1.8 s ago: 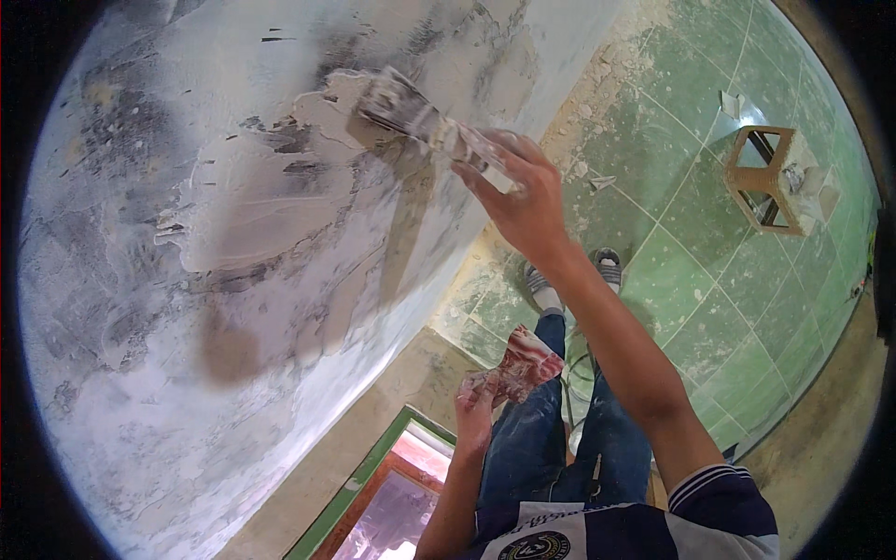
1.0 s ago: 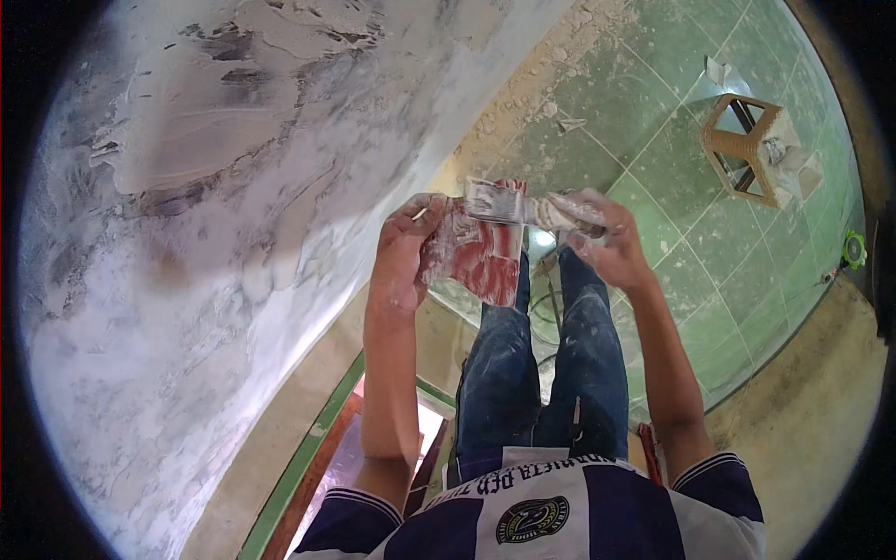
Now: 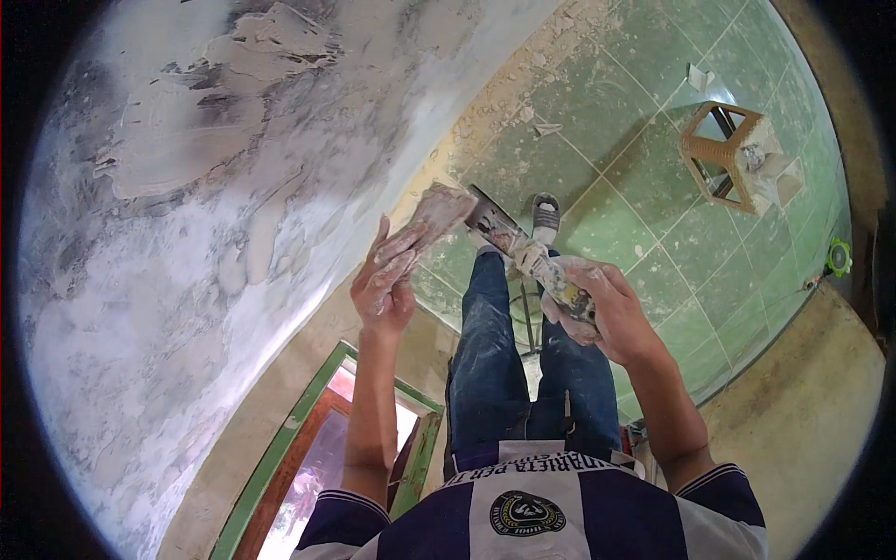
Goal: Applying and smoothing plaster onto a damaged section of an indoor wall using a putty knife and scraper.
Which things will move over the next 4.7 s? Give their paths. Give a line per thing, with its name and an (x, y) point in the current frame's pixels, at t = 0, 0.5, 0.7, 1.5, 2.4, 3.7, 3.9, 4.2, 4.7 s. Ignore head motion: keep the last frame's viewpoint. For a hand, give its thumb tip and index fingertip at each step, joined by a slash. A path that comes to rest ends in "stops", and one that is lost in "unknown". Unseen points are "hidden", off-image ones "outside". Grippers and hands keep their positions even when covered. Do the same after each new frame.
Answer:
metal putty knife: (525, 252) (501, 247) (529, 229) (516, 243) (300, 103) (335, 91) (364, 101) (363, 74) (369, 80)
red plastic scraper: (427, 224) (438, 272) (409, 257) (427, 216) (422, 275) (395, 274) (388, 276) stops
left hand: (409, 256)/(415, 253) (387, 240)/(391, 243) (378, 240)/(383, 241) (407, 247)/(410, 250) (409, 288)/(408, 287) (378, 284)/(378, 280) (374, 286)/(373, 285) (370, 282)/(369, 279) (369, 285)/(367, 280)
right hand: (574, 266)/(545, 279) (552, 276)/(541, 236) (574, 252)/(562, 220) (565, 250)/(535, 257) (345, 146)/(336, 102) (357, 126)/(357, 91) (379, 131)/(382, 97) (378, 107)/(381, 74) (385, 110)/(390, 81)

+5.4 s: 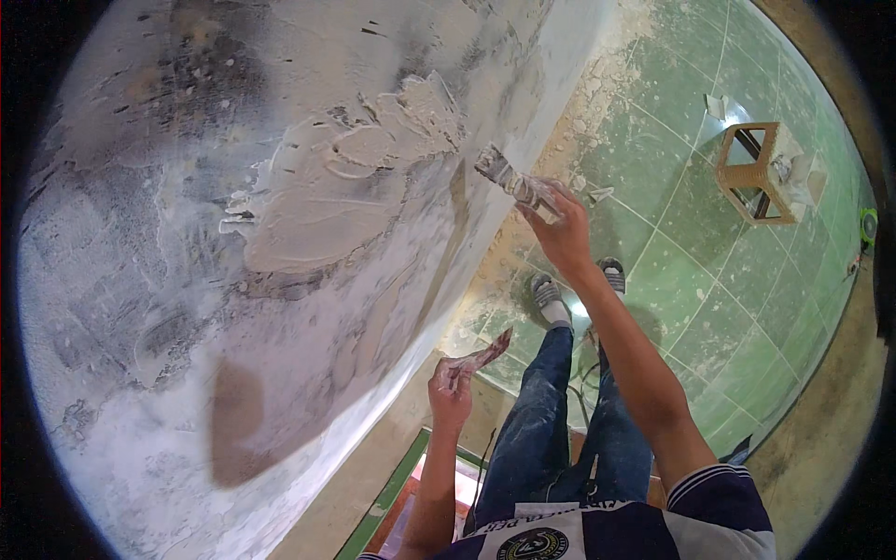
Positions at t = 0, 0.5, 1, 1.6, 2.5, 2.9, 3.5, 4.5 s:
metal putty knife: (515, 183) (417, 190) (417, 144) (406, 167) (522, 207) (573, 293) (652, 287) (662, 304)
red plastic scraper: (483, 356) (484, 356) (485, 360) (491, 364) (497, 362) (523, 326) (545, 257) (554, 291)
left hand: (468, 367)/(465, 364) (467, 370)/(467, 366) (467, 372)/(467, 369) (476, 375)/(473, 372) (476, 368)/(475, 366) (490, 301)/(496, 297) (498, 270)/(495, 267) (529, 319)/(542, 308)
right hand: (521, 205)/(525, 180) (462, 224)/(462, 187) (463, 194)/(465, 153) (454, 210)/(457, 171) (536, 241)/(535, 218) (604, 311)/(592, 289) (685, 304)/(660, 322) (700, 311)/(671, 335)

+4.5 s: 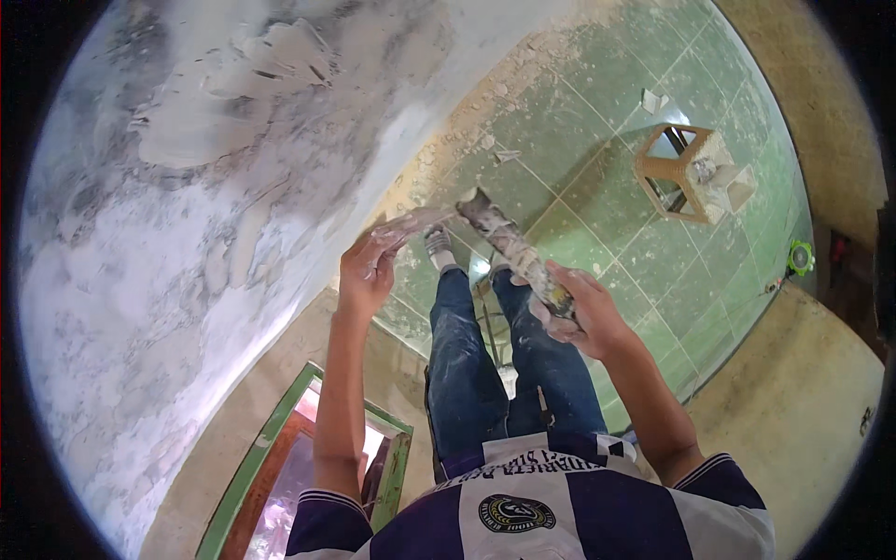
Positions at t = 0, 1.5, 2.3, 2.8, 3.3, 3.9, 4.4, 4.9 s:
metal putty knife: (514, 249) (348, 98) (385, 126) (384, 137) (373, 121) (403, 148) (383, 146) (609, 268)
red plastic scraper: (414, 224) (423, 285) (425, 283) (422, 283) (424, 280) (422, 280) (412, 288) (423, 306)
left hand: (389, 247)/(400, 238) (404, 301)/(402, 297) (409, 296)/(407, 296) (405, 295)/(405, 293) (409, 293)/(407, 292) (405, 292)/(405, 293) (394, 298)/(395, 299) (376, 276)/(384, 284)
right hand: (553, 263)/(521, 281) (363, 128)/(367, 103) (393, 142)/(397, 125) (390, 153)/(396, 136) (383, 142)/(389, 123) (407, 160)/(409, 144) (398, 166)/(403, 146) (618, 288)/(597, 281)

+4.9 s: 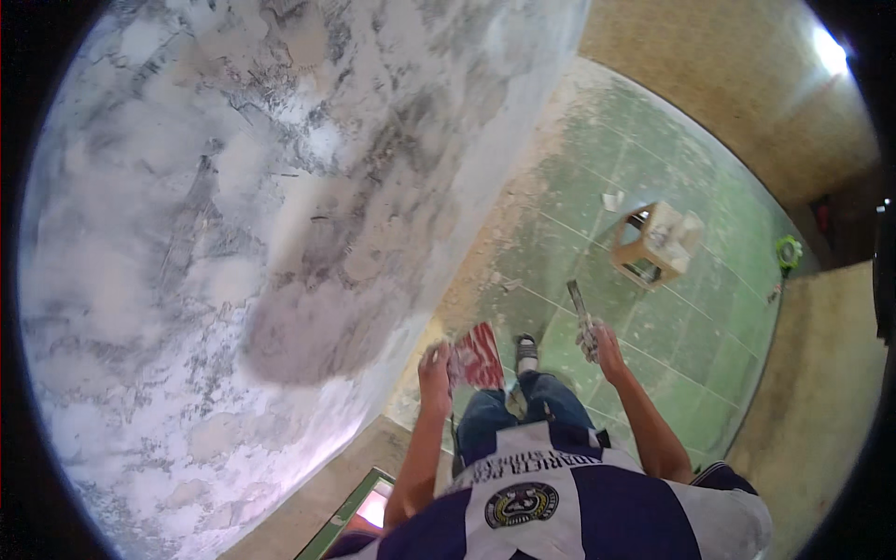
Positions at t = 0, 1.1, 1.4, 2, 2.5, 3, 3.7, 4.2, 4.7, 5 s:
metal putty knife: (582, 318) (743, 272) (769, 261) (782, 196) (762, 208) (789, 271) (815, 329) (819, 344) (803, 357) (808, 340)
red plastic scraper: (475, 358) (670, 298) (704, 261) (734, 219) (757, 291) (777, 325) (796, 379) (793, 386) (795, 390) (797, 394)
left hand: (446, 344)/(450, 349) (656, 285)/(656, 285) (691, 243)/(692, 246) (725, 206)/(720, 208) (757, 299)/(746, 297) (776, 337)/(767, 333) (798, 392)/(788, 385) (796, 395)/(786, 386) (797, 398)/(790, 388) (796, 414)/(789, 411)
right hand: (591, 327)/(579, 329) (733, 297)/(732, 307) (756, 277)/(758, 283) (777, 213)/(779, 219) (770, 231)/(768, 231) (797, 276)/(788, 275) (821, 331)/(816, 319) (826, 347)/(817, 341) (812, 345)/(805, 349) (816, 330)/(812, 336)

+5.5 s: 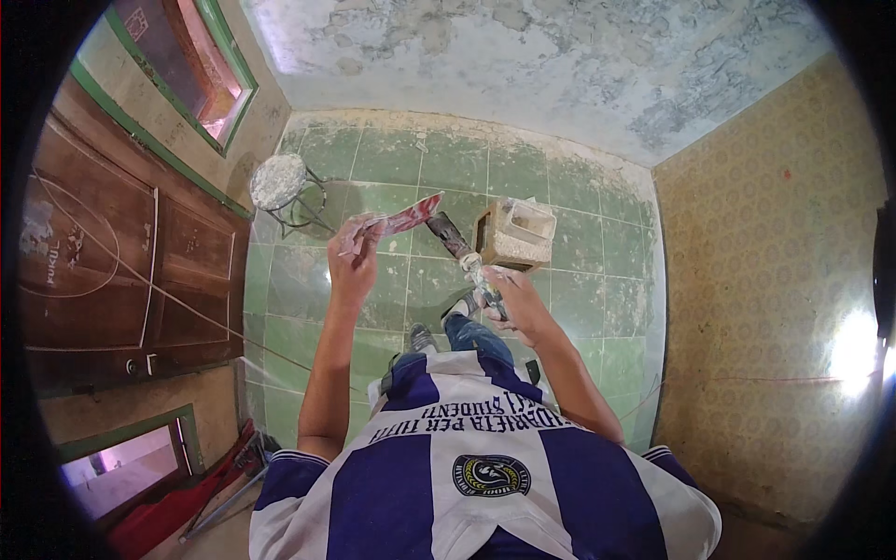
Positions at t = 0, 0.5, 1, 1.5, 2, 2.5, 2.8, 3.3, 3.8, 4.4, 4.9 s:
metal putty knife: (466, 259) (475, 218) (496, 164) (491, 114) (447, 68) (443, 5) outside outside stops
red plastic scraper: (402, 220) (375, 200) (409, 132) (440, 92) (401, 50) (379, 30) (364, 25) (352, 7) outside stops
left hand: (375, 226)/(374, 217) (348, 219)/(363, 202) (373, 131)/(377, 127) (416, 108)/(428, 94) (382, 54)/(382, 53) (368, 35)/(374, 30) (352, 26)/(352, 25) (342, 5)/(343, 7) outside stops
right hand: (488, 268)/(475, 280) (505, 227)/(490, 242) (525, 171)/(516, 187) (511, 118)/(502, 130) (466, 70)/(458, 79) (457, 10)/(444, 14) outside/(443, 2) (439, 4)/(448, 2) (440, 6)/(452, 6) stops

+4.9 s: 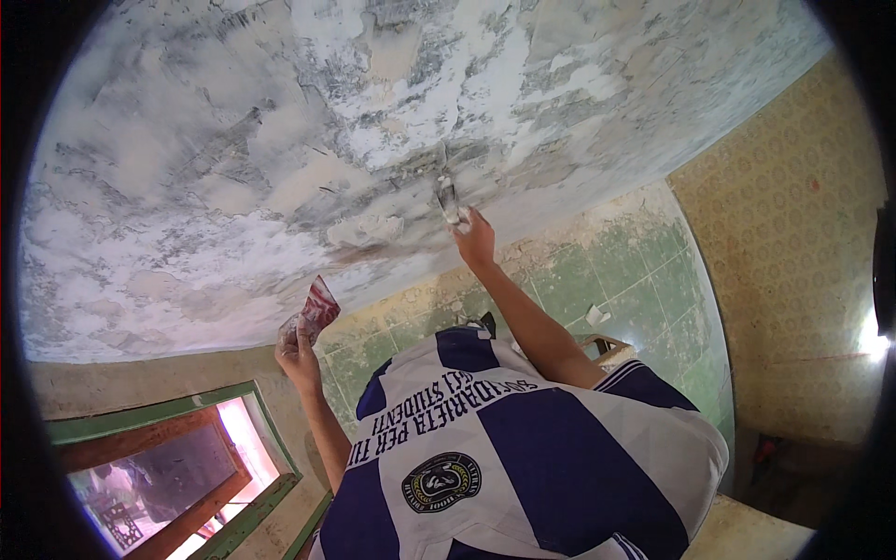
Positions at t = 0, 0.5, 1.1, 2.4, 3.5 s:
metal putty knife: (451, 204) (448, 203) (448, 199) (466, 274) (495, 253)
red plastic scraper: (316, 309) (313, 310) (313, 309) (419, 291) (384, 308)
left hand: (299, 324)/(300, 317) (297, 325)/(298, 318) (297, 323)/(297, 316) (386, 278)/(396, 273) (367, 330)/(367, 322)
right hand: (450, 228)/(465, 210) (448, 222)/(464, 203) (448, 227)/(462, 207) (497, 290)/(481, 260) (515, 262)/(492, 280)

